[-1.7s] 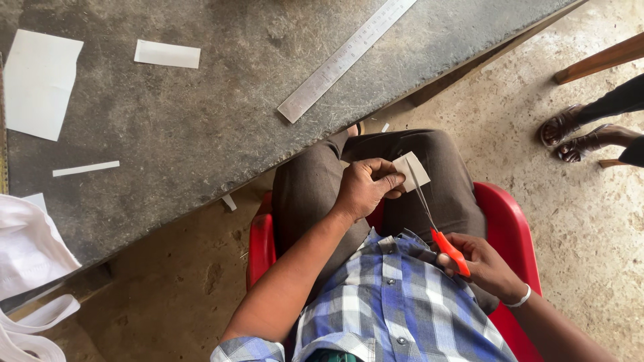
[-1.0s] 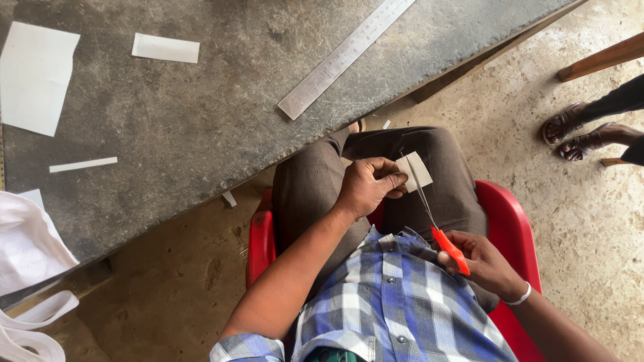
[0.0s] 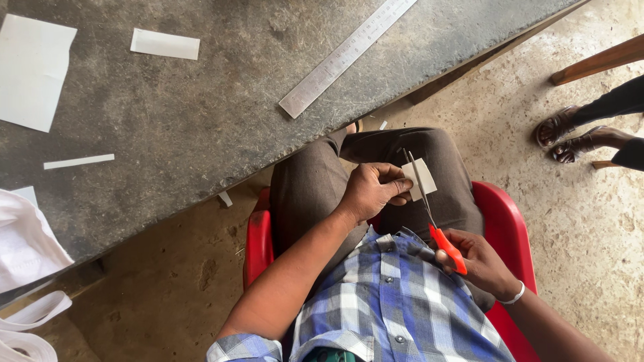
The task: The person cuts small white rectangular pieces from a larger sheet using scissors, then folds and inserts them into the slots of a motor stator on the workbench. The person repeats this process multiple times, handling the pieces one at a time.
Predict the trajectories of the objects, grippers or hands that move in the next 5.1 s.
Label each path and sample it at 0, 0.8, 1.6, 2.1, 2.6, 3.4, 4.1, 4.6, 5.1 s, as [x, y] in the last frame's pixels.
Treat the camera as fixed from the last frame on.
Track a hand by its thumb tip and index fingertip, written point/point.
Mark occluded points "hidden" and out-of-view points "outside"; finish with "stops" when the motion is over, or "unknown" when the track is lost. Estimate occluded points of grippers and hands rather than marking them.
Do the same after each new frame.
orange-handled scissors: [433, 225] [432, 222] [355, 121] [113, 5] stops
small white paper strip: [413, 180] [416, 186] [401, 177] [398, 160] [408, 175] [389, 204] [380, 202] [386, 209] [383, 201]
small white paper strip: hidden [430, 181] [403, 159] [387, 145] [396, 170] [227, 112] stops
left hand: [411, 182]/[410, 181] [415, 188]/[415, 187] [399, 167]/[401, 161] [396, 155]/[399, 158] [394, 176]/[400, 173] [405, 193]/[404, 177] [385, 190]/[385, 182] [390, 198]/[388, 189] [385, 200]/[383, 190]
right hand: [436, 254]/[429, 248] [435, 250]/[430, 246] [395, 166]/[389, 138] [387, 110]/[380, 85] [424, 172]/[424, 166] [389, 186]/[386, 179] [382, 191]/[380, 180] [389, 196]/[390, 190] [391, 195]/[393, 192]

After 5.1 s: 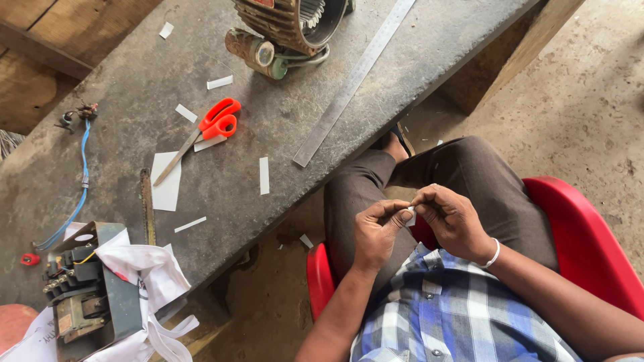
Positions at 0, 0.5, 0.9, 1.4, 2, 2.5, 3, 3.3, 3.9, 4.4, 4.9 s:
small white paper strip: [411, 215] [406, 213] [408, 214] hidden hidden [423, 196] [409, 203] [415, 220] [415, 221] [416, 223] [410, 218]
right hand: [417, 208]/[417, 204] [414, 208]/[411, 201] [414, 208]/[411, 205] [412, 207]/[411, 208] [415, 208]/[416, 210] [429, 189]/[428, 177] [415, 207]/[412, 202] [415, 213]/[415, 208] [417, 209]/[413, 203] [417, 210]/[418, 205] [419, 211]/[417, 208]

